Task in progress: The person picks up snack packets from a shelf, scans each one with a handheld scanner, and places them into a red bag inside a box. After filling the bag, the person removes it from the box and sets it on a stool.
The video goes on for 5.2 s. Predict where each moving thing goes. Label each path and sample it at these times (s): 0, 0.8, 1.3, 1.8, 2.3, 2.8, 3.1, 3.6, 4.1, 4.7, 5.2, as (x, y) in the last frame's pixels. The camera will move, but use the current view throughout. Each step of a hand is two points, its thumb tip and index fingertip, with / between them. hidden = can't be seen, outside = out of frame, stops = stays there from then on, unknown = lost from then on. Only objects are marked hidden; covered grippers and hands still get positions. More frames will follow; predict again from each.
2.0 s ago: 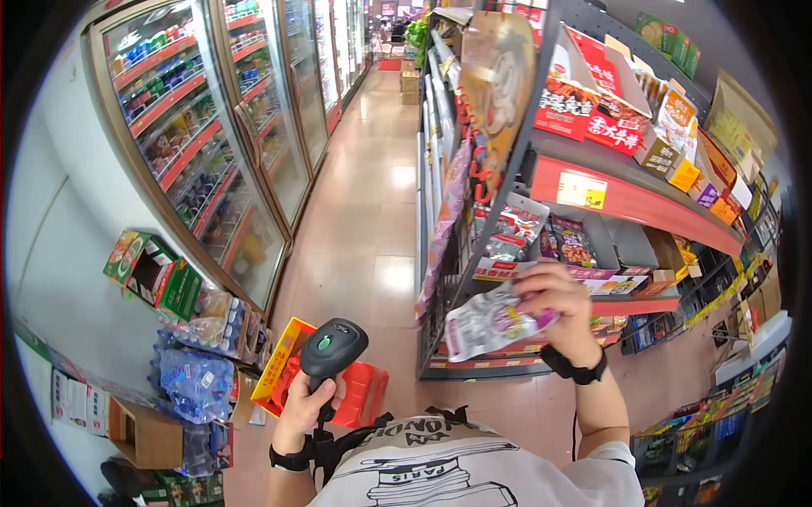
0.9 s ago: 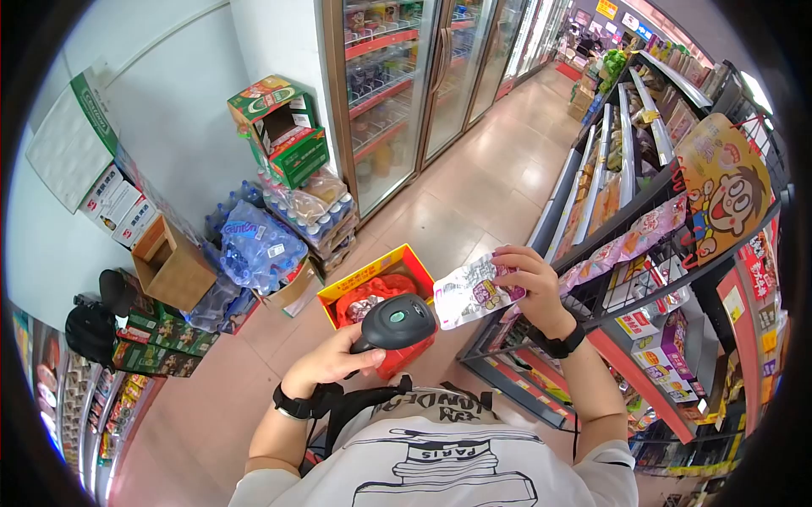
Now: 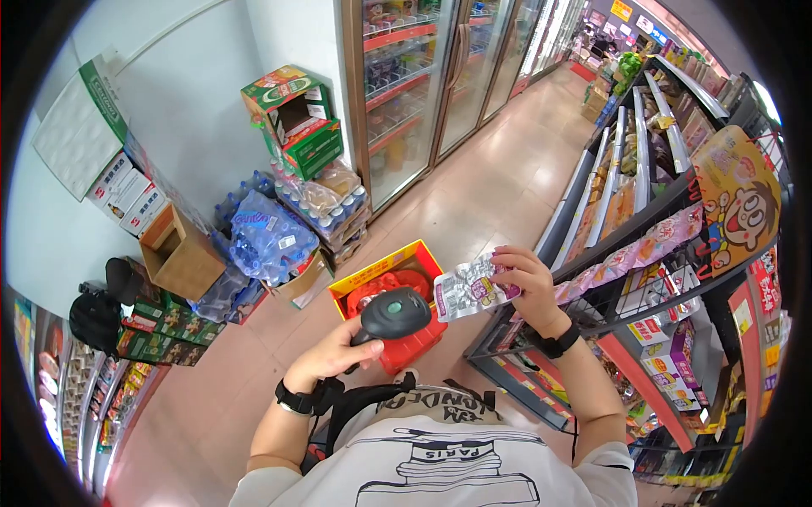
black handheld barcode scanner: (395, 316) (307, 296) (454, 271) (508, 294) (503, 292) (503, 294) (496, 305) (459, 336) (422, 307) (396, 307) (319, 290)
silver and purple snack packet: (476, 286) (378, 304) hidden hidden hidden hidden hidden hidden hidden hidden hidden
silver and purple snack packet: hidden hidden hidden (705, 338) (732, 369) (698, 376) (655, 352) (550, 300) (488, 276) (463, 276) (405, 290)
left hand: (383, 344)/(384, 341) (309, 323)/(316, 317) (446, 295)/(442, 293) (499, 320)/(496, 314) (495, 316)/(491, 310) (493, 317)/(493, 307) (489, 335)/(485, 326) (456, 368)/(447, 351) (417, 335)/(414, 318) (387, 333)/(382, 323) (317, 317)/(314, 317)
right hand: (505, 284)/(498, 279) (420, 316)/(412, 308) (653, 353)/(660, 339) (676, 345)/(695, 342) (726, 374)/(719, 353) (633, 403)/(640, 377) (584, 370)/(579, 355) (512, 310)/(503, 306) (469, 292)/(458, 297) (454, 288)/(444, 291) (404, 309)/(402, 309)

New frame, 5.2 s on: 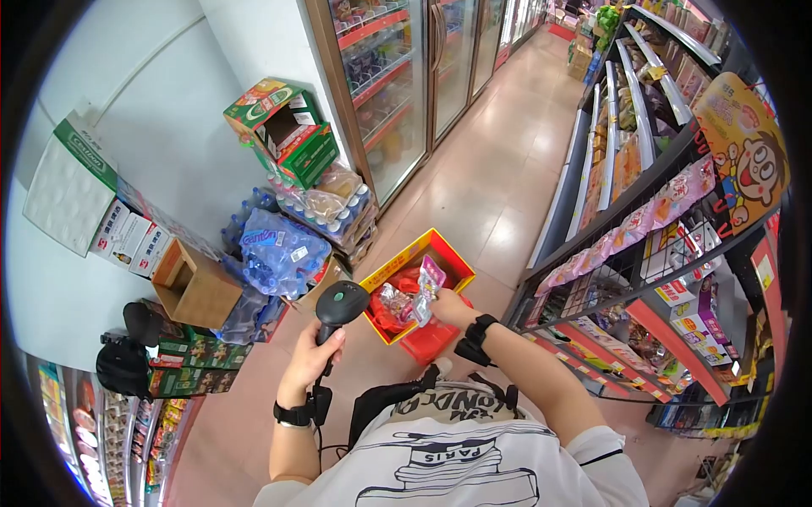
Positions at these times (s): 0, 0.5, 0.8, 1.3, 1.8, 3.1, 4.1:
black handheld barcode scanner: (340, 304) (380, 280) (473, 264) (555, 282) (542, 287) (527, 280) (488, 268)
silver and purple snack packet: hidden hidden hidden hidden hidden (592, 281) (556, 284)
left hand: (343, 332)/(340, 331) (377, 308)/(372, 306) (468, 290)/(461, 282) (546, 308)/(541, 301) (533, 315)/(530, 305) (523, 318)/(518, 308) (487, 306)/(482, 297)
right hand: (428, 304)/(426, 305) (493, 331)/(491, 328) (599, 339)/(597, 329) (726, 303)/(729, 289) (719, 279)/(723, 268) (556, 282)/(558, 267) (531, 283)/(533, 266)

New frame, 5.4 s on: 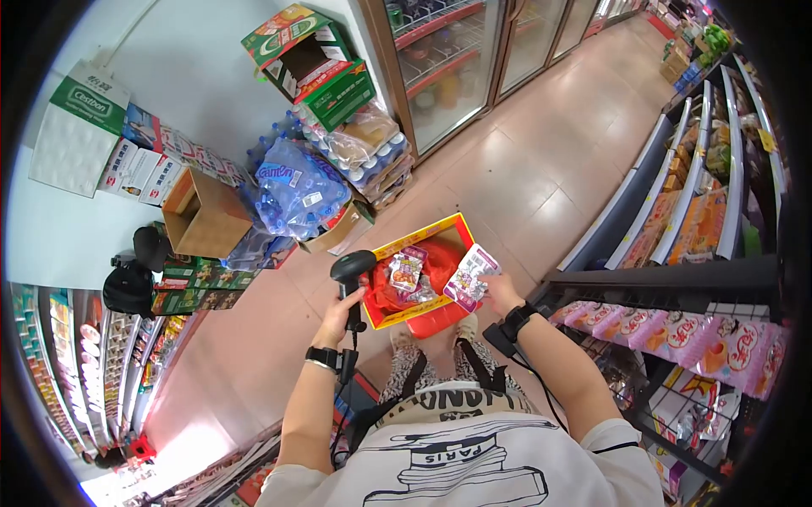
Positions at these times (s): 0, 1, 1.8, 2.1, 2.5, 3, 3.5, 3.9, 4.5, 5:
black handheld barcode scanner: (353, 269) (381, 270) (370, 272) (351, 274) (344, 258) (349, 261) (320, 269) (305, 260) (321, 264) (324, 263)
silver and purple snack packet: (471, 278) (407, 268) (408, 253) (408, 253) hidden hidden hidden hidden hidden hidden
red plastic bag: (411, 278) (411, 278) (415, 275) (410, 265) (409, 264) (413, 268) (393, 270) (391, 268) (398, 280) (408, 280)
left hand: (362, 289)/(365, 282) (387, 283)/(390, 282) (377, 289)/(379, 282) (361, 293)/(363, 283) (354, 279)/(358, 269) (356, 281)/(358, 275) (329, 289)/(333, 282) (317, 278)/(320, 272) (329, 276)/(332, 273) (331, 274)/(335, 272)
right hand: (478, 277)/(475, 270) (417, 281)/(418, 275) (434, 264)/(435, 260) (452, 257)/(454, 253) (457, 258)/(458, 250) (415, 287)/(410, 283) (390, 240)/(387, 229) (397, 231)/(401, 230) (401, 235)/(408, 230) (422, 247)/(415, 233)

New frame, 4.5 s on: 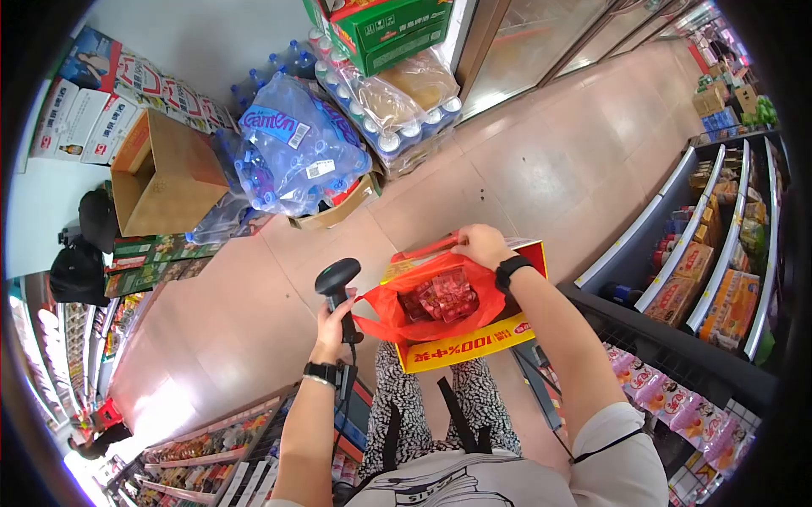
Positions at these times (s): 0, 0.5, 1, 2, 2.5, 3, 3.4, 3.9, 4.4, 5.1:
black handheld barcode scanner: (336, 279) (341, 278) (292, 293) (642, 506) outside (640, 501) outside outside hidden outside
silver and purple snack packet: hidden hidden hidden hidden outside hidden hidden outside (689, 500) (694, 484)
red plastic bag: (429, 297) (446, 300) (514, 412) stops
left hand: (349, 301)/(351, 293) (353, 298)/(356, 292) (304, 323)/(309, 307) outside outside outside/(629, 502) outside outside outside outside
right hand: (456, 251)/(465, 245) (494, 284)/(486, 261) (524, 392)/(522, 373) unknown

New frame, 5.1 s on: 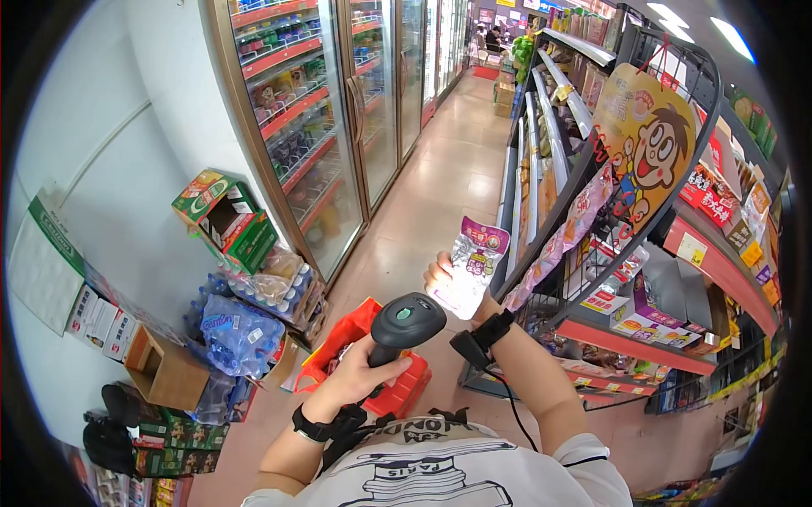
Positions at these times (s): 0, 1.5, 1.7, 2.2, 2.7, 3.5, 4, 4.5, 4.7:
black handheld barcode scanner: (406, 323) (255, 338) (304, 310) (424, 310) (442, 321) (412, 313) (342, 318) (320, 323) (312, 321)
silver and purple snack packet: hidden hidden hidden hidden hidden (585, 299) (426, 259) (371, 258) (363, 258)
left hand: (407, 363)/(408, 348) (265, 363)/(261, 355) (309, 337)/(307, 328) (424, 341)/(420, 334) (445, 350)/(440, 337) (413, 352)/(411, 340) (349, 354)/(345, 341) (324, 357)/(324, 345) (316, 355)/(318, 342)
right hand: (461, 260)/(452, 272) (367, 371)/(366, 371) (426, 346)/(423, 342) (674, 289)/(677, 281) (648, 309)/(650, 306) (592, 324)/(587, 307) (439, 278)/(428, 265) (384, 274)/(373, 263) (377, 275)/(365, 264)

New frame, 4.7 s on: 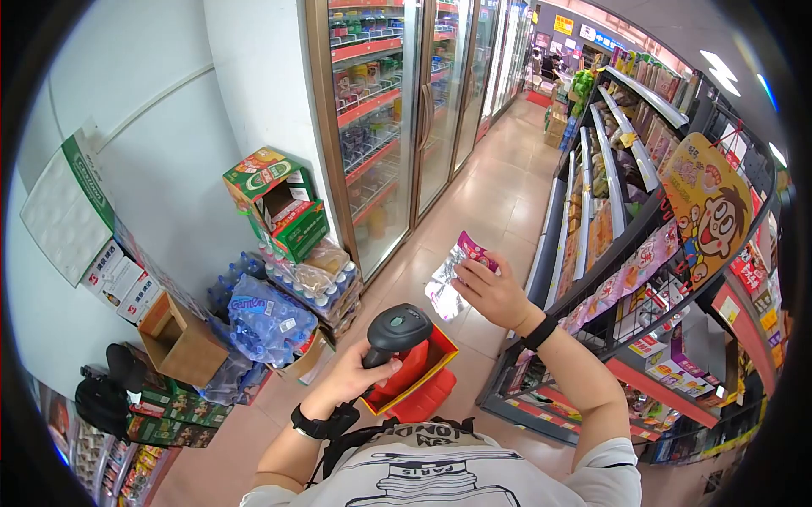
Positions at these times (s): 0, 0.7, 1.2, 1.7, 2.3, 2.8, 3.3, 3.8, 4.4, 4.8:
black handheld barcode scanner: (397, 331) (303, 340) (328, 333) (478, 336) (520, 353) (519, 354) (521, 351) (492, 342) (424, 338) (403, 339)
silver and purple snack packet: (459, 275) (381, 353) hidden hidden hidden hidden hidden hidden hidden hidden
silver and purple snack packet: hidden hidden hidden hidden hidden (690, 335) (703, 367) (571, 349) (476, 330) (454, 329)
red plastic bag: (406, 369) (383, 367) (397, 362) stops
left hand: (399, 367)/(398, 353) (315, 370)/(310, 360) (335, 365)/(329, 354) (470, 368)/(471, 354) (519, 382)/(516, 377) (517, 382)/(511, 372) (518, 379)/(511, 368) (490, 376)/(484, 369) (429, 373)/(426, 365) (409, 372)/(404, 364)
right hand: (469, 294)/(460, 281) (398, 340)/(399, 341) (446, 360)/(439, 356) (684, 367)/(686, 355) (667, 355)/(672, 356) (687, 346)/(694, 333) (707, 369)/(705, 357) (571, 357)/(569, 341) (475, 334)/(473, 324) (453, 336)/(451, 326)

